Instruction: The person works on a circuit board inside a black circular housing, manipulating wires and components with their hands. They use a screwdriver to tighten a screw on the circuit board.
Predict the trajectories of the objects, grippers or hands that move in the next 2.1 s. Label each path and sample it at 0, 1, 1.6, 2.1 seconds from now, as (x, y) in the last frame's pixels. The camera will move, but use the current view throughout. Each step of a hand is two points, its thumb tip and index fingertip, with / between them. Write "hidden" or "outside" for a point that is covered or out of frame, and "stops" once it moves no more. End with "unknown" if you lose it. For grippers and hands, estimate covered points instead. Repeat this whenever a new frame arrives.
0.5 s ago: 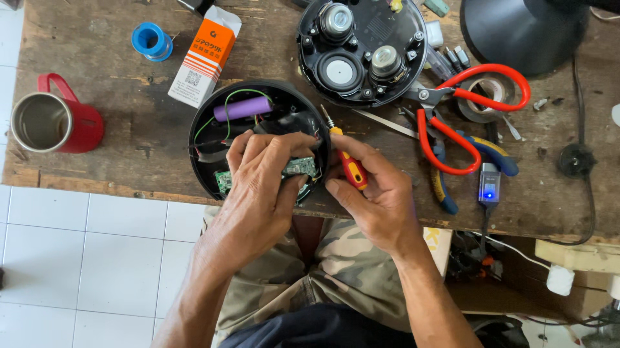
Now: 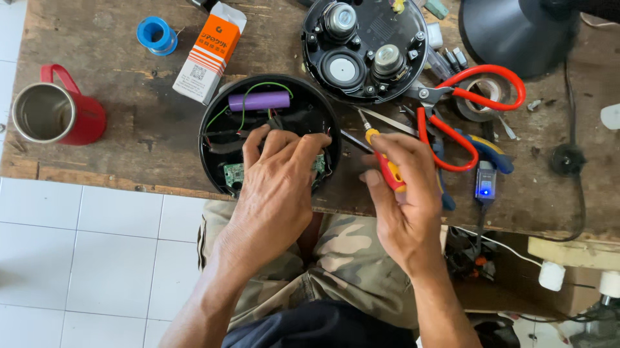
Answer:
red and yellow screwdriver: (383, 159) (357, 194) (346, 191) (346, 190)
left hand: (295, 183)/(326, 146) (295, 200)/(320, 155) (301, 189)/(319, 155) (301, 186)/(318, 160)
right hand: (373, 173)/(370, 143) (352, 193)/(345, 191) (340, 186)/(334, 179) (343, 185)/(338, 178)

